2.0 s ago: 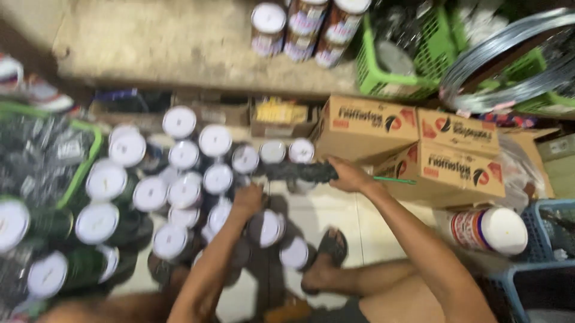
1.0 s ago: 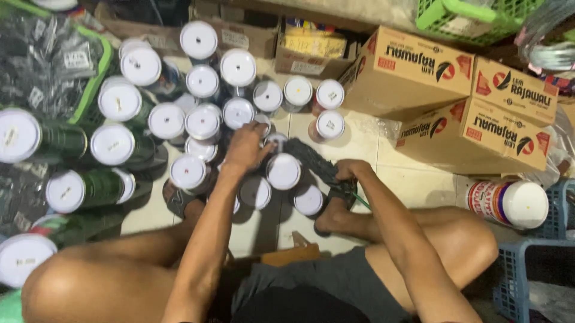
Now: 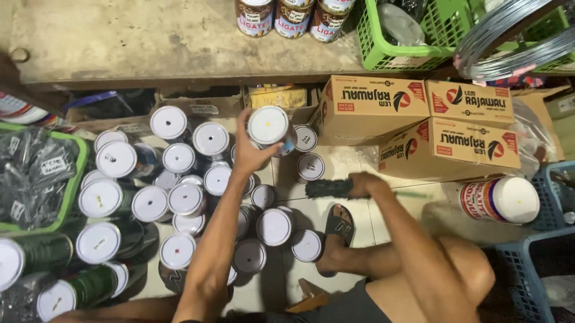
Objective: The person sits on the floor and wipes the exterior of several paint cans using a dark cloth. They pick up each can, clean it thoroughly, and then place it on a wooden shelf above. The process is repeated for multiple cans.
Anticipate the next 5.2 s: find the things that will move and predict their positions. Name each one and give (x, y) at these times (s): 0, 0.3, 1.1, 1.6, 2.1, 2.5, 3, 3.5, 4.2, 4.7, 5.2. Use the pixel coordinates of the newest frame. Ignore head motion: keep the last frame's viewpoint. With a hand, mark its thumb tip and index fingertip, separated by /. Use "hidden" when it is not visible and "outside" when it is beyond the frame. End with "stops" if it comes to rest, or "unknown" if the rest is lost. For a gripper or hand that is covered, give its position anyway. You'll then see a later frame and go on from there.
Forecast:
dark duster with green handle: (332, 188) (330, 167) (256, 166) (218, 174) (245, 159) (246, 174) (259, 173) (264, 179) (275, 188) (241, 236) (260, 207)
brown and blue Ligatex paint can with yellow dot on lid: (270, 130) (239, 166) (218, 159) (207, 170) (227, 163) (217, 166) (240, 177) (224, 175) (218, 195) (205, 187) (219, 192)
left hand: (281, 146)/(249, 110) (191, 172)/(224, 150) (183, 171)/(204, 158) (183, 177)/(176, 157) (199, 172)/(188, 152) (189, 175)/(190, 156) (219, 180)/(220, 162) (195, 187)/(203, 162) (217, 258)/(144, 179) (179, 246)/(151, 173) (190, 223)/(186, 171)
right hand: (348, 198)/(349, 189) (360, 188)/(355, 165) (285, 201)/(275, 171) (265, 216)/(249, 184) (280, 204)/(273, 177) (285, 214)/(275, 187) (290, 212)/(287, 190) (271, 219)/(283, 174) (274, 220)/(280, 182) (264, 258)/(252, 248) (279, 233)/(267, 216)

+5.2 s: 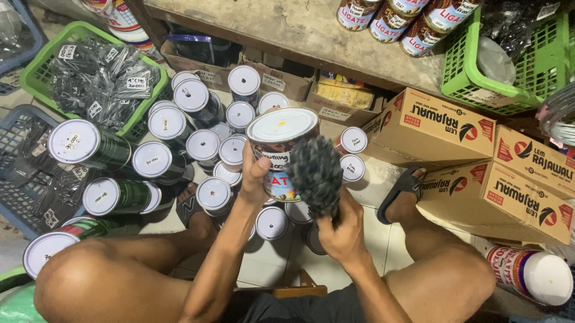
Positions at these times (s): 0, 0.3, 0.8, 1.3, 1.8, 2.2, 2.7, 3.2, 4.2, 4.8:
dark duster with green handle: (317, 178) (340, 156) (337, 152) (342, 152) (336, 205) (309, 172) (324, 142) (325, 118) (283, 144) (281, 142)
brown and blue Ligatex paint can with yellow dot on lid: (282, 153) (281, 156) (284, 148) (279, 150) (252, 127) (255, 131) (259, 134) (261, 133) (261, 151) (251, 148)
left hand: (271, 159)/(276, 117) (250, 152)/(270, 123) (249, 139)/(287, 129) (241, 133)/(274, 126) (217, 130)/(255, 115) (226, 131)/(252, 119) (246, 137)/(255, 116) (249, 126)/(256, 123) (250, 136)/(242, 126) (230, 136)/(243, 126)
right hand: (327, 207)/(320, 189) (339, 185)/(338, 171) (341, 172)/(335, 164) (331, 154)/(352, 154) (328, 225)/(304, 223) (309, 258)/(299, 241) (337, 226)/(329, 224) (348, 202)/(346, 198) (356, 195)/(353, 193) (346, 196)/(343, 192)

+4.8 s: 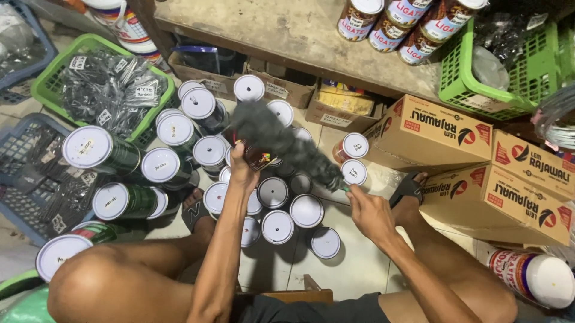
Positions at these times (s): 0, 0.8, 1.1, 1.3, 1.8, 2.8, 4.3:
dark duster with green handle: (287, 145) (311, 129) (315, 125) (270, 174) (280, 162) (318, 128) (352, 112)
brown and blue Ligatex paint can with yellow dot on lid: (259, 151) (258, 135) (257, 133) (256, 129) (255, 126) (276, 134) (280, 138)
left hand: (239, 139)/(251, 129) (231, 136)/(257, 124) (227, 129)/(258, 121) (222, 133)/(257, 123) (250, 129)/(247, 126) (286, 156)/(253, 119) (291, 157)/(258, 118)
right hand: (351, 197)/(348, 194) (358, 193)/(355, 196) (358, 193)/(352, 193) (347, 206)/(347, 212) (353, 194)/(353, 195) (371, 200)/(369, 200) (385, 197)/(380, 195)

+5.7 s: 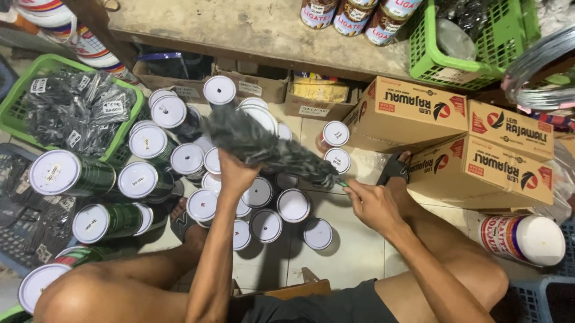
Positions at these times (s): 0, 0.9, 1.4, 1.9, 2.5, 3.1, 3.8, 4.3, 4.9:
dark duster with green handle: (270, 151) (267, 167) (335, 112) (318, 183) (310, 169) stops
brown and blue Ligatex paint can with yellow dot on lid: (257, 126) (239, 139) (246, 149) (341, 126) (453, 40) (431, 1) outside (424, 2) hidden
left hand: (268, 156)/(231, 120) (266, 160)/(222, 119) (267, 166)/(238, 116) (322, 154)/(298, 108) (376, 93)/(370, 58) (389, 59)/(378, 29) (388, 58)/(378, 25) (379, 66)/(368, 34) (255, 169)/(255, 157)
right hand: (351, 190)/(348, 188) (349, 204)/(350, 204) (374, 175)/(373, 175) (344, 188)/(349, 183) (390, 97)/(409, 71) (382, 62)/(400, 44) (385, 67)/(409, 47) (383, 67)/(406, 50) (332, 164)/(330, 160)

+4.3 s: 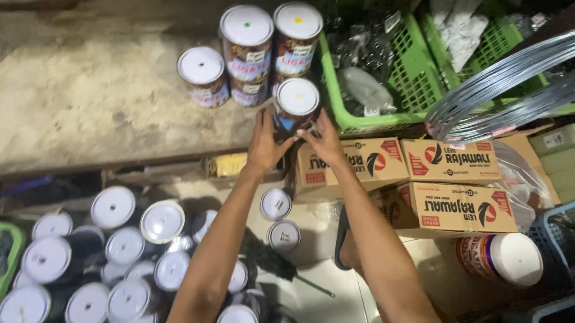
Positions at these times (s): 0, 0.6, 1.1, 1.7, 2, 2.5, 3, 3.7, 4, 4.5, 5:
dark duster with green handle: (268, 257) (268, 257) (268, 257) (268, 257) (268, 257) (268, 257) (268, 257) (259, 259) (211, 263) (212, 301) (231, 269)
brown and blue Ligatex paint can with yellow dot on lid: (296, 105) hidden hidden hidden hidden hidden hidden (288, 122) stops
blue paint can with white lid: (238, 316) (238, 316) (238, 316) (256, 299) (302, 274) (304, 289) (270, 309) (196, 287) (183, 294) (181, 306) (196, 304)
left hand: (293, 137)/(270, 105) (176, 299)/(175, 281) outside/(162, 304) (202, 322)/(194, 298) (220, 315)/(214, 291) outside/(273, 292) outside/(261, 291) outside/(172, 279) outside/(145, 285) outside/(151, 296) outside/(151, 299)
right hand: (299, 134)/(320, 108) (278, 243)/(276, 238) (286, 265)/(302, 240) outside/(258, 285) (296, 308)/(311, 255) (310, 304)/(316, 270) (295, 284)/(280, 258) (273, 266)/(279, 255) (273, 297)/(260, 268) (291, 321)/(275, 302) (295, 302)/(282, 282)

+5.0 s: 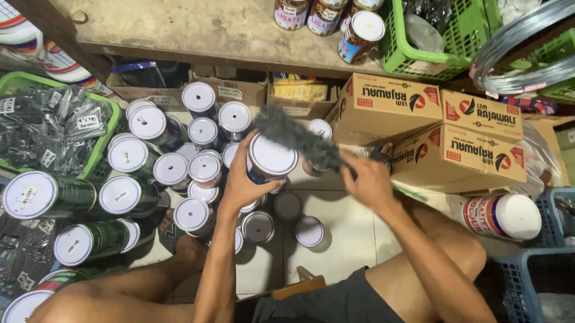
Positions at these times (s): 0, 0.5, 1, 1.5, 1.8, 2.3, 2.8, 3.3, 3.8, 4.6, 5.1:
dark duster with green handle: (301, 139) (286, 167) (296, 146) (310, 133) (293, 161) (309, 158) (310, 140) (309, 137) (291, 162) (297, 146) (302, 148)
blue paint can with white lid: (271, 160) (271, 158) (270, 162) (261, 161) (267, 168) (273, 181) (274, 177) (258, 163) (254, 170) (262, 157) (263, 152)
left hand: (282, 185)/(255, 132) (272, 189)/(259, 165) (283, 187)/(261, 139) (279, 188)/(250, 131) (281, 194)/(260, 141) (288, 202)/(271, 150) (283, 182)/(270, 141) (228, 157)/(254, 149) (226, 162)/(253, 149) (229, 159)/(249, 141) (225, 155)/(262, 135)
right hand: (343, 174)/(336, 158) (337, 188)/(331, 171) (343, 177)/(339, 162) (348, 166)/(346, 148) (339, 184)/(331, 170) (353, 183)/(348, 169) (347, 176)/(342, 165) (338, 181)/(336, 177) (327, 192)/(324, 193) (324, 184)/(320, 186) (328, 180)/(324, 184)

